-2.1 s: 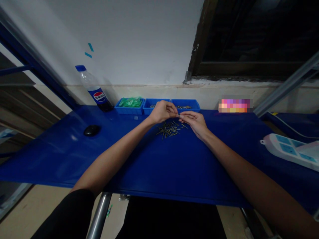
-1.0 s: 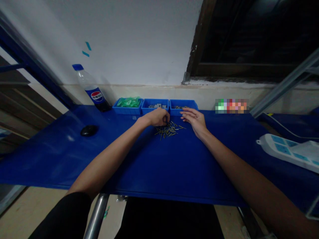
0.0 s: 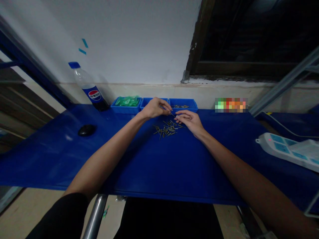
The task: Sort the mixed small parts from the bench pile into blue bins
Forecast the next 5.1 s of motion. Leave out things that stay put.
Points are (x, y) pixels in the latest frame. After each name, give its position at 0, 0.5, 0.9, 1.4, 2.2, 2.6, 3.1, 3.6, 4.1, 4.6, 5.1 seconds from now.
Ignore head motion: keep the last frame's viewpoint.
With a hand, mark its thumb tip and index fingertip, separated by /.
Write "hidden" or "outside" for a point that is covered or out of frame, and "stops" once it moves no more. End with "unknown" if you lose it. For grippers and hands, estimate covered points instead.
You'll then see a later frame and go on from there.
thin metal screw: hidden hidden hidden (167, 122) (174, 118) hidden hidden hidden hidden hidden hidden
thin metal screw: hidden hidden hidden hidden hidden hidden (170, 121) (173, 117) (175, 115) hidden hidden
left hand: (170, 113)/(172, 111) (171, 114)/(172, 112) (165, 124)/(169, 122) (165, 123)/(167, 123) (174, 119)/(172, 116) (169, 123)/(172, 121) (167, 122)/(168, 123) (173, 117)/(173, 117) (174, 115)/(174, 112) (172, 122)/(177, 121) (169, 123)/(174, 125)
right hand: (176, 117)/(175, 114) (176, 117)/(176, 115) (181, 111)/(182, 101) (181, 112)/(180, 108) (176, 119)/(176, 116) (179, 113)/(181, 103) (181, 113)/(180, 107) (181, 114)/(179, 111) (177, 116)/(176, 113) (180, 113)/(181, 101) (182, 113)/(182, 103)

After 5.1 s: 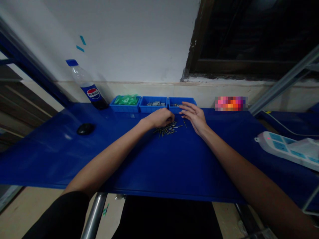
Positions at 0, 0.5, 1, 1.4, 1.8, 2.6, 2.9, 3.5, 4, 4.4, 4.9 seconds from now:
thin metal screw: (173, 121) (174, 115) (174, 115) hidden hidden hidden hidden hidden hidden hidden hidden
left hand: (168, 121)/(173, 123) (170, 115)/(175, 112) (171, 117)/(173, 113) (169, 122)/(175, 121) (167, 120)/(172, 121) (170, 120)/(172, 117) (170, 123)/(175, 123) (168, 116)/(174, 117) (172, 116)/(174, 115) (174, 115)/(171, 113) (163, 118)/(166, 118)
right hand: (182, 112)/(181, 102) (181, 112)/(179, 109) (178, 114)/(178, 112) (181, 111)/(181, 101) (182, 111)/(180, 105) (180, 111)/(179, 112) (182, 110)/(181, 104) (183, 111)/(181, 107) (179, 114)/(177, 111) (177, 116)/(177, 113) (178, 112)/(178, 108)

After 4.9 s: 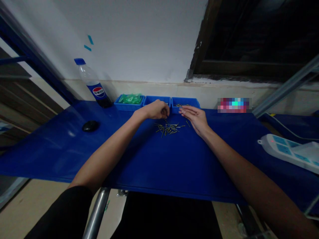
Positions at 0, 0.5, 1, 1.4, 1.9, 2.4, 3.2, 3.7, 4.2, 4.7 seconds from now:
thin metal screw: hidden (165, 121) (176, 115) (176, 116) hidden hidden hidden hidden hidden hidden
thin metal screw: hidden hidden hidden hidden hidden (164, 126) (170, 118) (175, 116) hidden hidden
left hand: (166, 118)/(169, 117) (161, 120)/(164, 122) (172, 116)/(173, 114) (173, 118)/(172, 116) (162, 135)/(163, 119) (162, 128)/(166, 122) (168, 120)/(171, 114) (174, 111)/(173, 108) (165, 119)/(166, 118) (160, 128)/(165, 123)
right hand: (181, 112)/(181, 108) (183, 113)/(182, 106) (180, 116)/(178, 113) (180, 115)/(180, 114) (184, 113)/(183, 110) (183, 114)/(182, 113) (182, 114)/(182, 112) (177, 120)/(177, 117) (181, 113)/(181, 110) (182, 114)/(181, 107)

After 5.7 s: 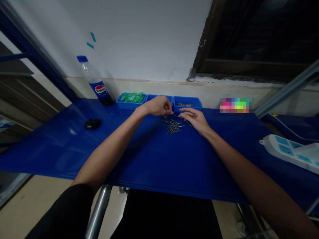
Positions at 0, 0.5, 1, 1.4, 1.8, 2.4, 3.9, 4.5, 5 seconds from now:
thin metal screw: hidden hidden hidden hidden (169, 118) (178, 114) hidden hidden hidden
thin metal screw: hidden hidden hidden hidden hidden hidden (170, 118) (178, 114) hidden
left hand: (172, 114)/(171, 115) (176, 112)/(174, 114) (165, 123)/(168, 118) (162, 121)/(166, 121) (165, 118)/(169, 119) (175, 113)/(175, 112) (164, 116)/(171, 116) (174, 114)/(177, 111) (164, 120)/(169, 118)
right hand: (181, 115)/(179, 110) (180, 116)/(179, 113) (186, 111)/(186, 101) (185, 111)/(184, 104) (186, 110)/(185, 106) (182, 114)/(181, 113) (185, 112)/(183, 108) (181, 115)/(180, 112) (186, 111)/(186, 105)

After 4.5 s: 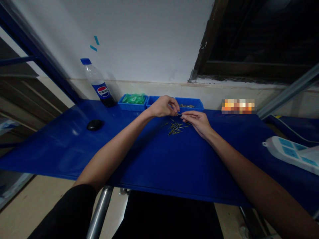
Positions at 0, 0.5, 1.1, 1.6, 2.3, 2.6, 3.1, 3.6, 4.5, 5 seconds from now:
thin metal screw: hidden hidden (169, 124) (179, 117) hidden hidden hidden hidden hidden hidden
thin metal screw: hidden hidden hidden hidden hidden hidden (172, 120) (181, 116) hidden hidden
left hand: (175, 115)/(179, 112) (165, 121)/(170, 119) (162, 123)/(169, 124) (175, 117)/(176, 115) (170, 118)/(173, 117) (167, 122)/(172, 122) (168, 119)/(172, 119) (178, 116)/(179, 115) (172, 124)/(175, 123) (169, 122)/(173, 124)
right hand: (183, 117)/(182, 114) (187, 113)/(188, 106) (187, 113)/(186, 106) (183, 116)/(181, 113) (188, 112)/(187, 105) (187, 112)/(187, 105) (188, 112)/(187, 108) (184, 114)/(182, 113) (188, 112)/(188, 103) (188, 112)/(187, 107)

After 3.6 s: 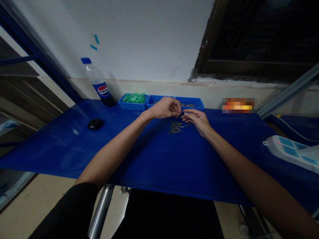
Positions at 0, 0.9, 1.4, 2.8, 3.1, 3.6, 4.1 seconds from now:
thin metal screw: hidden hidden (174, 122) (180, 115) (180, 116) hidden hidden
left hand: (178, 115)/(180, 114) (172, 123)/(175, 122) (169, 121)/(174, 123) (175, 116)/(180, 115) (177, 116)/(180, 114) (178, 121)/(188, 124) (174, 121)/(179, 124)
right hand: (184, 114)/(182, 112) (188, 111)/(188, 102) (188, 111)/(188, 106) (184, 113)/(183, 112) (182, 118)/(182, 115) (189, 112)/(189, 102) (190, 113)/(189, 106)

